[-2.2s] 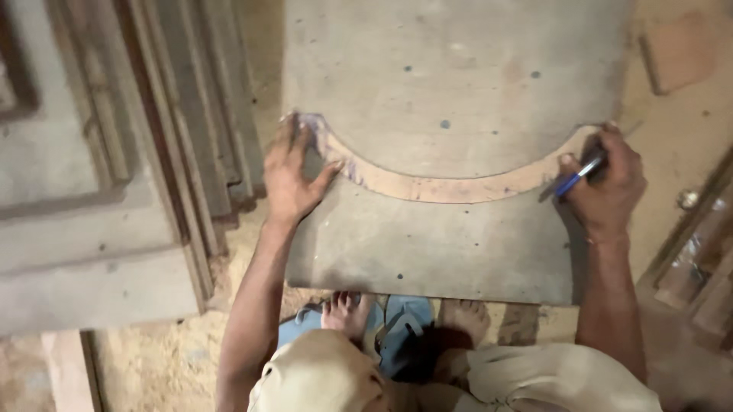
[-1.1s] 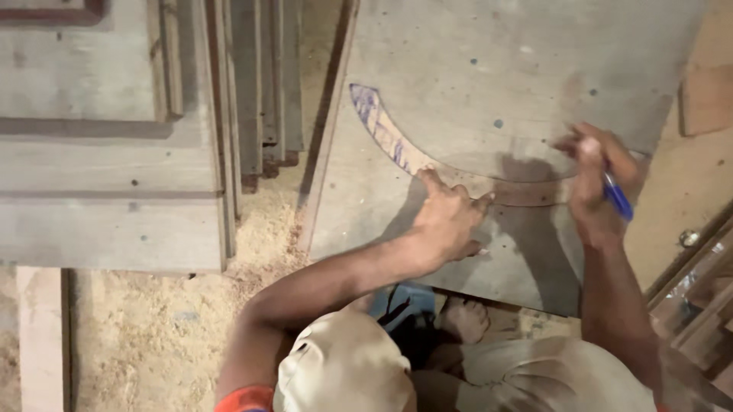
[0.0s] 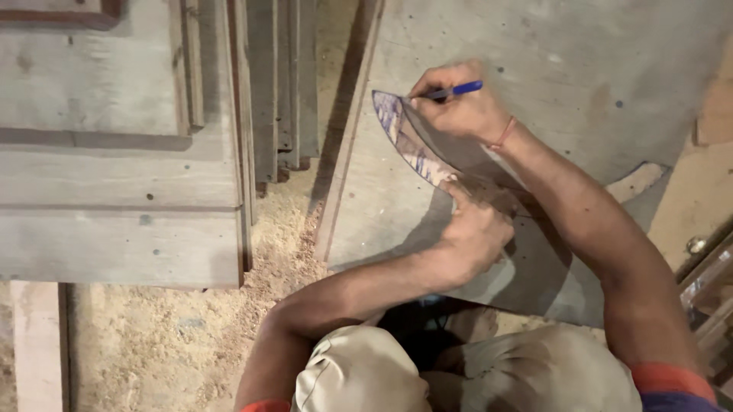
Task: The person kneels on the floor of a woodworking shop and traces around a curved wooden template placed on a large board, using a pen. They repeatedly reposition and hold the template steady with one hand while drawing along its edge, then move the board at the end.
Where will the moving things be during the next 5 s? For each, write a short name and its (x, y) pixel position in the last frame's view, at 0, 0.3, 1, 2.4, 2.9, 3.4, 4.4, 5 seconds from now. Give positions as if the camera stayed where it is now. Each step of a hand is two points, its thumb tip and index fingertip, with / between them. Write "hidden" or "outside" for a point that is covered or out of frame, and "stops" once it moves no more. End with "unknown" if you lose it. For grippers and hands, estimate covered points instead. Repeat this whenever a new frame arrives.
curved wooden template: (504, 201) (504, 204) (478, 194) (486, 195) (498, 199) (504, 196) (507, 196) (497, 196)
blue-capped pen: (444, 93) (470, 151) (677, 147) (694, 199) (568, 249) (448, 226) hidden (634, 225)
left hand: (495, 255)/(490, 227) (489, 256)/(485, 224) (479, 254)/(497, 202) (497, 207)/(446, 177) (529, 207)/(482, 179) (534, 202)/(505, 182) (513, 192)/(516, 194) (436, 154)/(467, 106)
right hand: (417, 100)/(414, 96) (449, 156)/(443, 149) (639, 167)/(634, 156) (666, 181)/(669, 171) (558, 240)/(557, 227) (434, 219)/(427, 202) (393, 176)/(394, 160) (632, 201)/(648, 185)

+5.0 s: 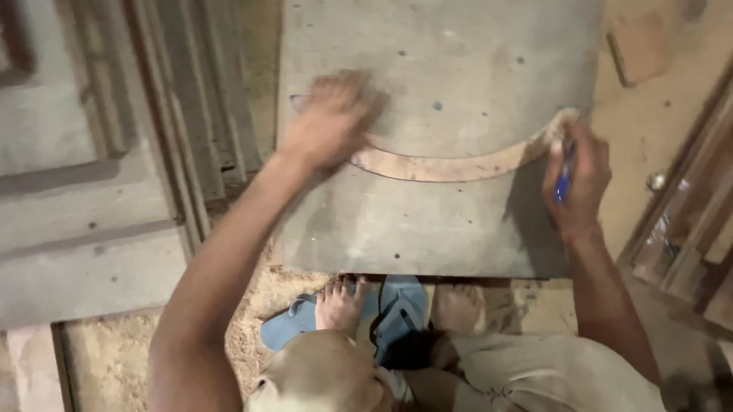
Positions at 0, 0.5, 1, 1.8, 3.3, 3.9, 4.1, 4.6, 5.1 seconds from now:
curved wooden template: (435, 169) (424, 207) (423, 214) (442, 212) (437, 213) (431, 212) (432, 213) (443, 217) (445, 214)
blue-capped pen: (566, 167) (568, 185) (575, 193) (579, 190) (573, 190) (576, 192) (533, 178) (333, 114) (358, 138)
left hand: (371, 143)/(385, 93) (337, 180)/(316, 139) (334, 187)/(297, 147) (327, 185)/(299, 147) (363, 207)/(339, 181) (438, 267)/(443, 207) (433, 267)/(441, 207) (429, 243)/(429, 223) (432, 242)/(432, 225)
right hand: (557, 145)/(567, 126) (547, 174)/(577, 147) (548, 180)/(583, 156) (553, 181)/(582, 162) (543, 181)/(575, 162) (545, 181)/(586, 155) (501, 151)/(496, 133) (311, 132)/(310, 128) (332, 144)/(330, 139)

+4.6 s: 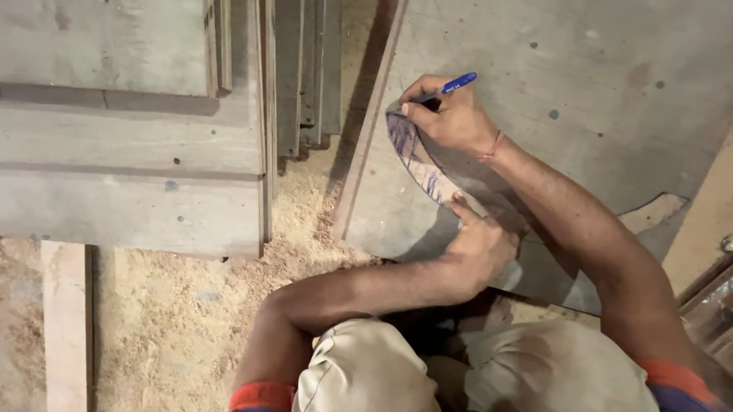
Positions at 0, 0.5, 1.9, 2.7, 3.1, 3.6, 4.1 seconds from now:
curved wooden template: (513, 229) (516, 227) (490, 222) (488, 221) (488, 221) (482, 216) (508, 226)
blue-capped pen: (435, 94) (456, 127) (713, 183) (720, 190) outside (718, 237) (609, 282)
left hand: (491, 252)/(495, 231) (494, 252)/(497, 233) (479, 276)/(507, 225) (480, 274)/(507, 222) (474, 262)/(508, 222) (459, 206)/(487, 226) (533, 235)/(474, 215)
right hand: (405, 107)/(404, 103) (425, 126)/(425, 120) (675, 195)/(671, 186) (670, 197)/(671, 185) (709, 203)/(713, 194) (692, 218)/(694, 209) (597, 264)/(603, 256)

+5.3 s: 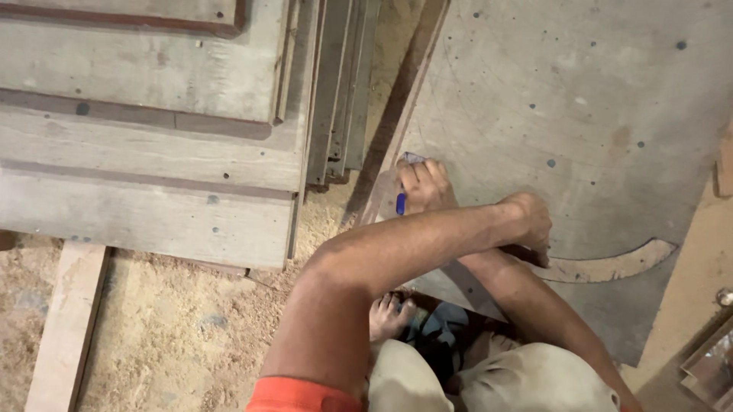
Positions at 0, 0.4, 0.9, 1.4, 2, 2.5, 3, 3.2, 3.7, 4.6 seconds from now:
curved wooden template: (525, 259) (520, 259) (511, 260) (504, 260) (488, 294) (486, 299) (492, 300) (490, 299) (499, 300) (487, 298)
blue-capped pen: (402, 198) (458, 289) (677, 326) (663, 279) (653, 330) (653, 334) (650, 331) (651, 331) (646, 333) (652, 330)
left hand: (542, 269)/(526, 243) (535, 266)/(518, 251) (530, 273)/(500, 251) (434, 212)/(429, 152) (410, 241)/(392, 193) (405, 246)/(388, 201) (404, 248)/(392, 207) stops
right hand: (398, 185)/(397, 168) (446, 274)/(443, 252) (649, 297)/(649, 293) (652, 262)/(682, 249) (634, 304)/(672, 291) (631, 309)/(660, 302) (632, 309)/(658, 299) (632, 308)/(658, 298) stops

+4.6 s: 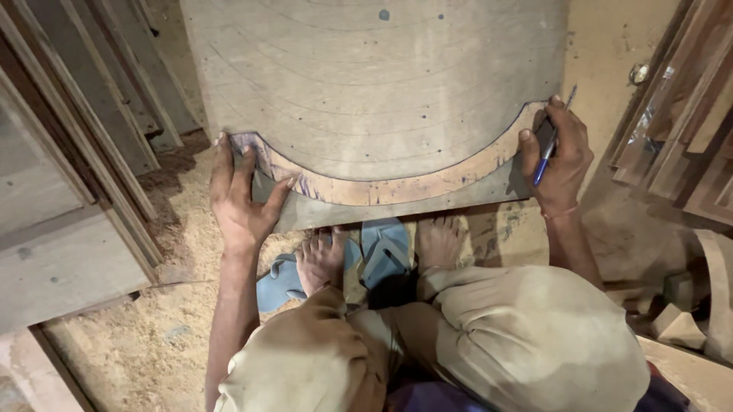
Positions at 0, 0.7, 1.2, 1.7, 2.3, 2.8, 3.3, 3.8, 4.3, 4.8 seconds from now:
curved wooden template: (387, 192) (405, 187) (406, 186) (407, 192) (409, 192) (412, 195) (391, 197) (408, 193) (411, 197) (395, 196)
blue-capped pen: (551, 145) (548, 143) (493, 155) (276, 90) (298, 116) (356, 168) (514, 145) (346, 162) (391, 174) (450, 160)
left hand: (290, 180)/(251, 149) (388, 234)/(378, 184) (374, 226)/(402, 178) (394, 222)/(409, 181) (397, 224)/(411, 186) (386, 235)/(386, 207) (367, 243)/(400, 192) (378, 225)/(384, 201) (379, 230)/(378, 218) (373, 227)/(396, 191)
right hand: (527, 130)/(551, 104) (527, 133)/(550, 111) (469, 116)/(479, 91) (256, 118)/(251, 111) (273, 132)/(270, 131) (339, 180)/(328, 173) (493, 164)/(484, 156) (333, 177)/(324, 174) (370, 185)/(367, 182) (437, 177)/(441, 170)

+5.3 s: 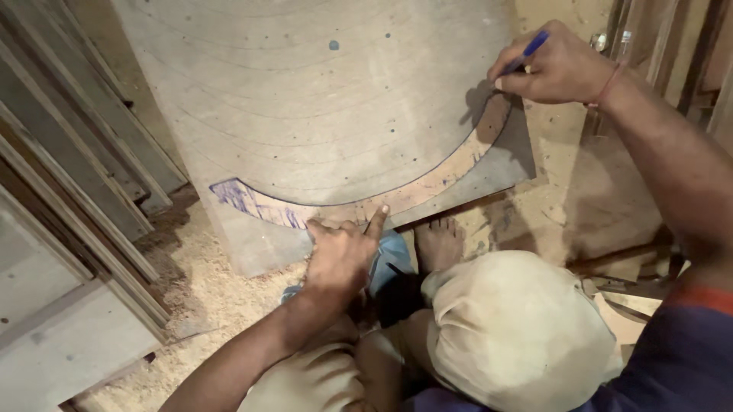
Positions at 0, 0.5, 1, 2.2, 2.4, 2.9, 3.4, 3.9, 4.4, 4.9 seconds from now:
curved wooden template: (376, 209) (375, 211) (373, 208) (402, 194) (407, 188) (416, 187) (404, 188) (381, 205) (374, 206) (377, 236)
blue-capped pen: (521, 58) (553, 63) (571, 107) (391, 254) (351, 259) (326, 262) (301, 264) (494, 212) (583, 66) (456, 217)
left hand: (358, 258)/(379, 205) (351, 252)/(379, 206) (340, 208)/(384, 201) (384, 189)/(392, 187) (409, 187)/(391, 174) (417, 177)/(402, 170) (407, 183)/(401, 176) (397, 197)/(376, 191) (368, 189)/(400, 191) (345, 257)/(380, 229)
right hand: (501, 84)/(497, 76) (524, 87)/(522, 75) (538, 103)/(540, 93) (367, 241)/(359, 238) (332, 245)/(319, 239) (254, 230)/(231, 202) (281, 257)/(268, 239) (452, 209)/(446, 204) (538, 75)/(535, 72) (442, 214)/(435, 198)

